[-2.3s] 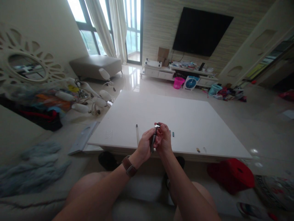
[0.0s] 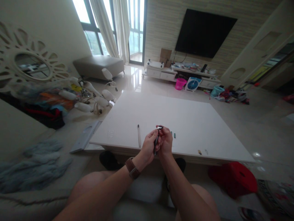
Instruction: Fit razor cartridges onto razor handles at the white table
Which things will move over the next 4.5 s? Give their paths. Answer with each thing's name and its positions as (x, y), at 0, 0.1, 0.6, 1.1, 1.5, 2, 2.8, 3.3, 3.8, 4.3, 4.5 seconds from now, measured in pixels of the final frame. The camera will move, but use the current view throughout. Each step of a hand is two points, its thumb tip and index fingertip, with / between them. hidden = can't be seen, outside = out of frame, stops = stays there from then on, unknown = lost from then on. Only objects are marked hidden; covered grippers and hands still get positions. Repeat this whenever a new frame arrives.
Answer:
black and silver razor handle: (157, 141) (156, 140) (156, 141) (156, 140) (152, 134) (129, 123) (129, 133) stops
green and black razor cartridge: (160, 126) (160, 126) (160, 126) (159, 127) (165, 126) (165, 126) (171, 124) (172, 124) (170, 124) (166, 124) (158, 126)
beige toothbrush with dark bristles: (139, 136) (139, 136) (139, 136) (139, 136) (139, 136) (139, 136) (139, 136) (139, 136) (141, 135) (149, 123) (149, 123)
left hand: (160, 130)/(160, 136) (160, 130)/(160, 136) (159, 129)/(160, 137) (159, 129)/(159, 137) (152, 123)/(155, 127) (131, 117)/(132, 119) (131, 133)/(128, 129) (131, 134)/(127, 130) (142, 140)/(140, 140) (149, 127)/(149, 130) (153, 125)/(151, 128)

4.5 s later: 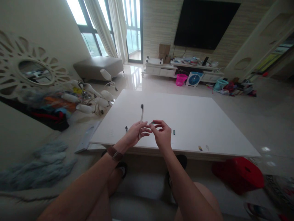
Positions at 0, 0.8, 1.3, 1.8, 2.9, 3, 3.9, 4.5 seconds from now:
green and black razor cartridge: (153, 123) (148, 130) (151, 131) (146, 123) (145, 123) (145, 122) (149, 128) (149, 125)
beige toothbrush with dark bristles: (141, 120) (145, 124) (164, 123) (152, 128) (152, 129) (155, 128) (157, 127) (158, 127)
left hand: (148, 123)/(146, 126) (151, 140)/(153, 136) (150, 134)/(151, 131) (147, 125)/(146, 123) (145, 124)/(141, 121) (145, 123)/(140, 121) (150, 128)/(146, 124) (150, 126)/(149, 125)
right hand: (151, 124)/(153, 122) (147, 127)/(146, 127) (165, 120)/(165, 124) (152, 126)/(149, 130) (152, 126)/(151, 132) (155, 125)/(153, 131) (151, 127)/(151, 126) (150, 127)/(153, 128)

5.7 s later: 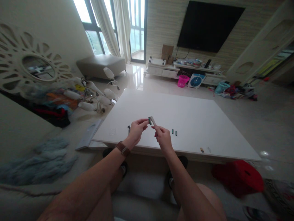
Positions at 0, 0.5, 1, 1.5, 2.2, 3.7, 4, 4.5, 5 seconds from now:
right hand: (155, 125)/(151, 128) (158, 124)/(154, 127) (154, 126)/(151, 131) (156, 126)/(152, 131) (156, 125)/(153, 130) (156, 125)/(153, 132) (153, 127)/(152, 134) stops

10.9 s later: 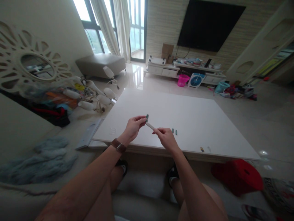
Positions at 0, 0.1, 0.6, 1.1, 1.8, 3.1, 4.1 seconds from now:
beige toothbrush with dark bristles: (156, 131) (160, 127) (156, 130) (157, 129) (157, 129) (162, 126) (159, 127)
right hand: (155, 128)/(153, 133) (157, 126)/(155, 130) (154, 128)/(152, 134) (155, 127)/(153, 133) (154, 127)/(152, 133) (160, 123)/(158, 131) (156, 125)/(155, 133)

